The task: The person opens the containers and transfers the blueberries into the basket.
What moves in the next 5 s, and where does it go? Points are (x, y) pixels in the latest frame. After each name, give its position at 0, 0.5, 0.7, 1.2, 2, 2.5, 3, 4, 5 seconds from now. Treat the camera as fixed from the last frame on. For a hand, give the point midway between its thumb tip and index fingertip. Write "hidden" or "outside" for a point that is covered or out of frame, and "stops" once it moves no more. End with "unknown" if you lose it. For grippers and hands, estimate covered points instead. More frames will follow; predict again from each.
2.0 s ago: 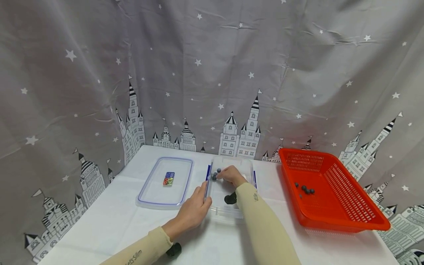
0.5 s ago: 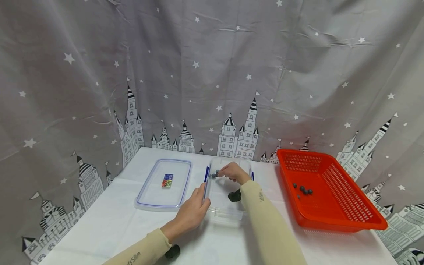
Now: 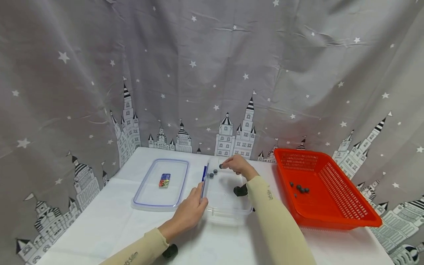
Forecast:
blueberry: (221, 166) (230, 157) (237, 155) (257, 156) (285, 164) (296, 174) (300, 180) hidden hidden
right hand: (214, 166) (223, 157) (231, 155) (251, 156) (279, 164) (290, 177) (297, 180) (273, 163) (239, 159)

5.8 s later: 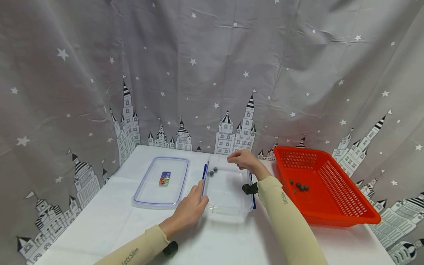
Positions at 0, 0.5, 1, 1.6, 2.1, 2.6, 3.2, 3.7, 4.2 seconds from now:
right hand: (220, 161) (213, 163) (209, 168) (207, 173) (207, 174) (205, 176) (204, 176) (203, 177) (207, 173)

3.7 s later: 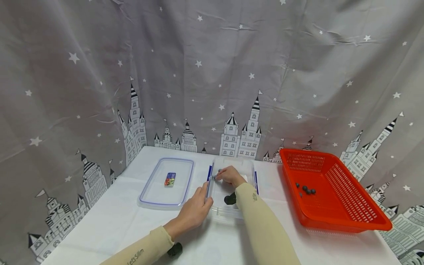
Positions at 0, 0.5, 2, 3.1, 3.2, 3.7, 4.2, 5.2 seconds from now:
blueberry: (215, 177) (219, 173) (262, 156) (305, 171) (307, 173) (316, 181) (314, 182) hidden
right hand: (208, 178) (212, 174) (254, 156) (297, 175) (303, 175) (310, 182) (309, 180) (270, 162)

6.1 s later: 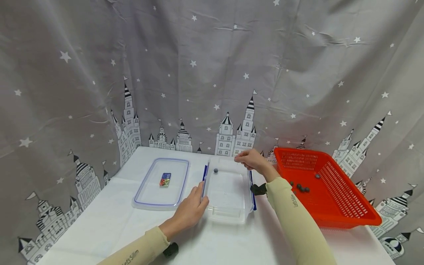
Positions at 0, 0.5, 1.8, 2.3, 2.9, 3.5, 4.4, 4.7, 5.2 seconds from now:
blueberry: (216, 171) (216, 171) (216, 171) (216, 171) (212, 173) (212, 174) (216, 170) (220, 167) (226, 160)
right hand: (227, 160) (216, 162) (209, 171) (207, 173) (205, 174) (205, 175) (209, 170) (212, 167) (218, 160)

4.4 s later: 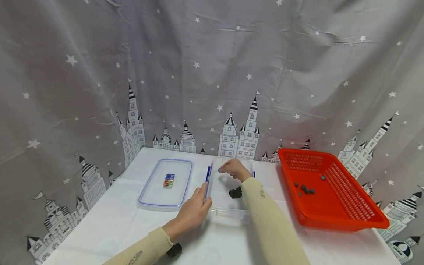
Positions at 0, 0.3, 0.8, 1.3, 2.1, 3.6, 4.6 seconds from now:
blueberry: (219, 171) (222, 167) (229, 161) (238, 154) (264, 154) (310, 174) (321, 186)
right hand: (212, 171) (215, 167) (221, 161) (231, 154) (256, 153) (300, 175) (314, 186)

